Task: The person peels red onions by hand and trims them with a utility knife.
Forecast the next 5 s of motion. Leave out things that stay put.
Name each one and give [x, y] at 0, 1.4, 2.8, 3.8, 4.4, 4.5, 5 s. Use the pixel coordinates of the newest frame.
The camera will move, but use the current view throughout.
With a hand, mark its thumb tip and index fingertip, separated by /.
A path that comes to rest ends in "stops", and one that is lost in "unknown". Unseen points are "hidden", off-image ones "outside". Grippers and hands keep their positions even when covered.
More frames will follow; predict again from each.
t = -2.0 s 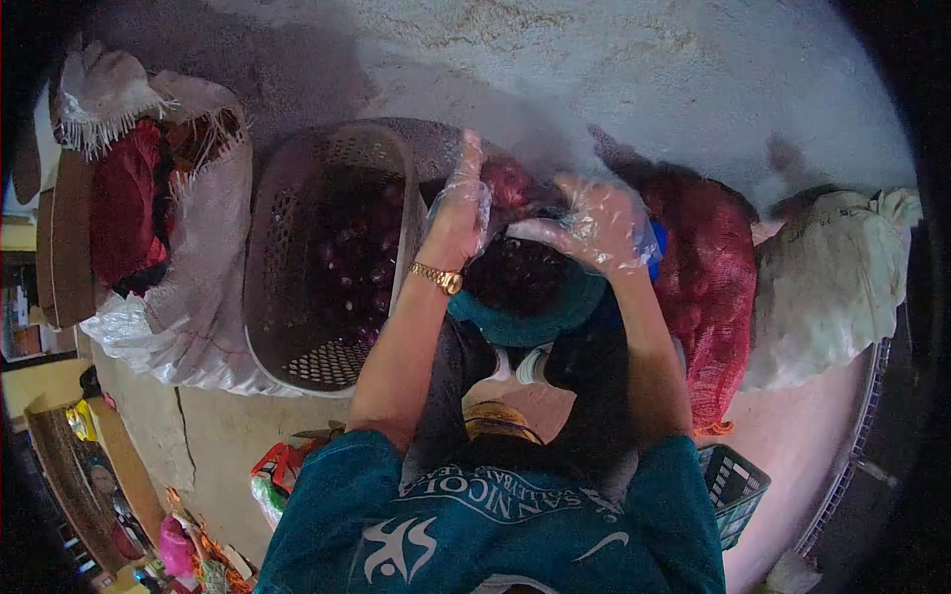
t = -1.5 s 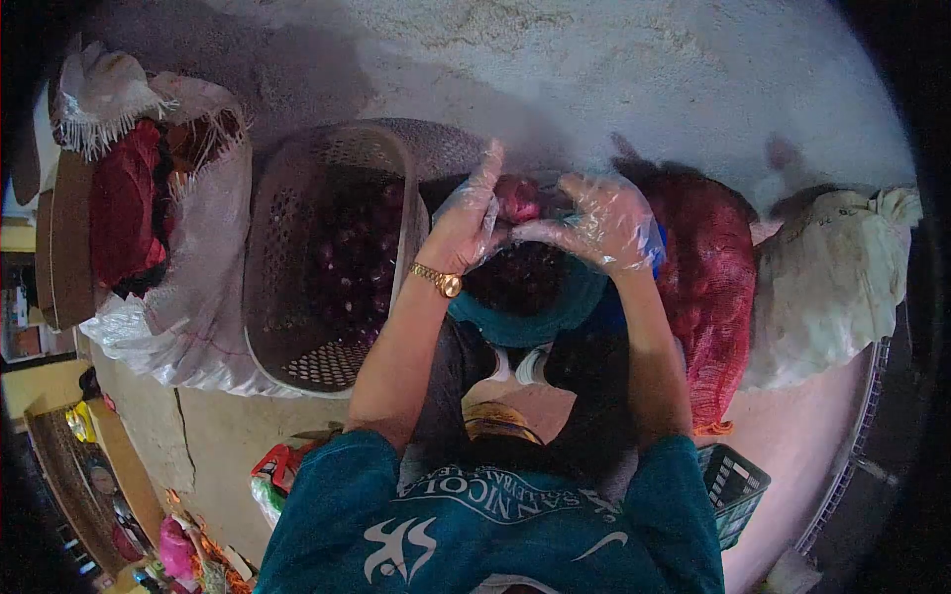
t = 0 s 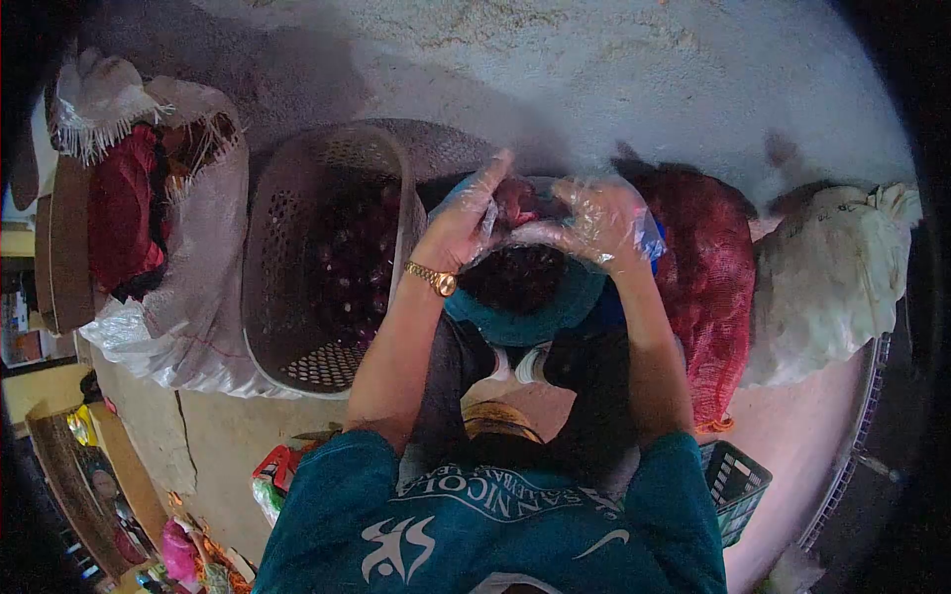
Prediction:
red onion: [514, 200] [515, 202] [510, 181] [516, 177] stops
utility knife: [551, 208] [546, 209] [537, 213] [547, 194] [548, 202] [541, 209] [551, 188]
left hand: [500, 151]/[525, 178] [511, 160]/[526, 195] [477, 145]/[510, 165] [483, 141]/[517, 155] [501, 151]/[505, 151] [497, 149]/[500, 148] [502, 152]/[513, 156]
right hand: [533, 233]/[558, 193] [529, 238]/[564, 206] [524, 233]/[555, 212] [526, 217]/[561, 181] [516, 221]/[551, 204] [513, 226]/[548, 207] [519, 209]/[561, 183]

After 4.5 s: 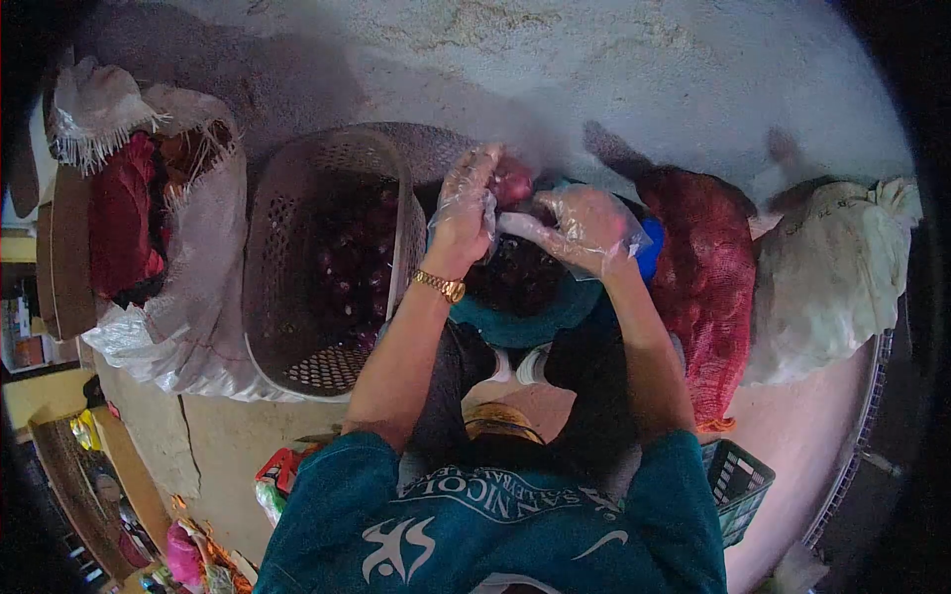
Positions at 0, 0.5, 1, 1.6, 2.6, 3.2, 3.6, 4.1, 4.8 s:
utility knife: [538, 211] [548, 189] [548, 189] [548, 189] [548, 204] [551, 197] [554, 192] [556, 187] [553, 198]
left hand: [493, 151]/[496, 151] [498, 154]/[509, 158] [493, 156]/[501, 149] [494, 156]/[509, 148] [485, 154]/[495, 147] [499, 159]/[512, 148] [489, 154]/[516, 154] [497, 157]/[518, 154] [504, 160]/[530, 158]
right hand: [510, 228]/[545, 209] [515, 211]/[558, 184] [519, 206]/[542, 198] [516, 207]/[559, 190] [521, 219]/[553, 202] [524, 194]/[556, 189] [537, 195]/[557, 191] [529, 207]/[564, 172] [541, 198]/[552, 193]

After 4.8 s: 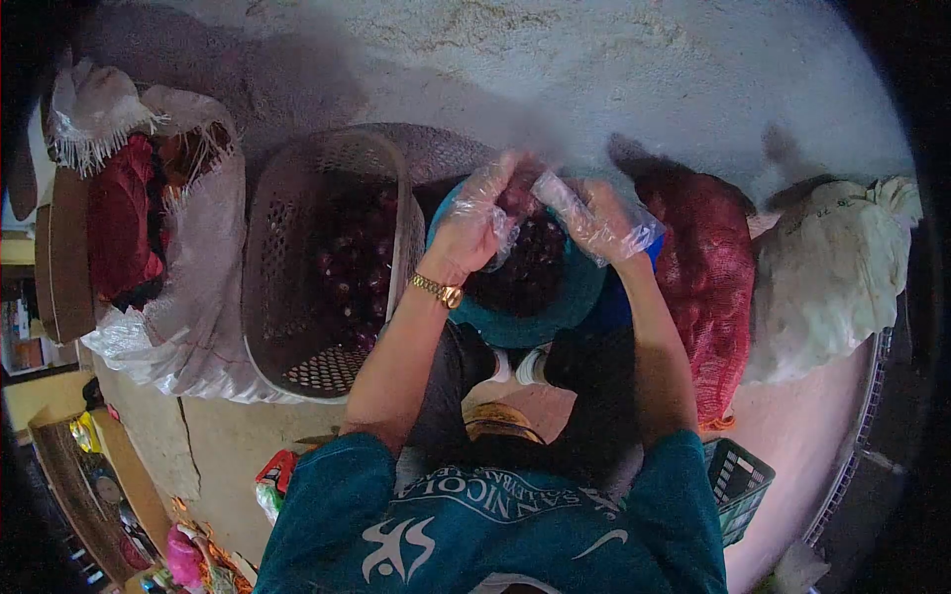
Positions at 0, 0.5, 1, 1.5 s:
right hand: [542, 198]/[552, 193] [532, 222]/[556, 207] [530, 207]/[560, 185] [529, 208]/[547, 205]

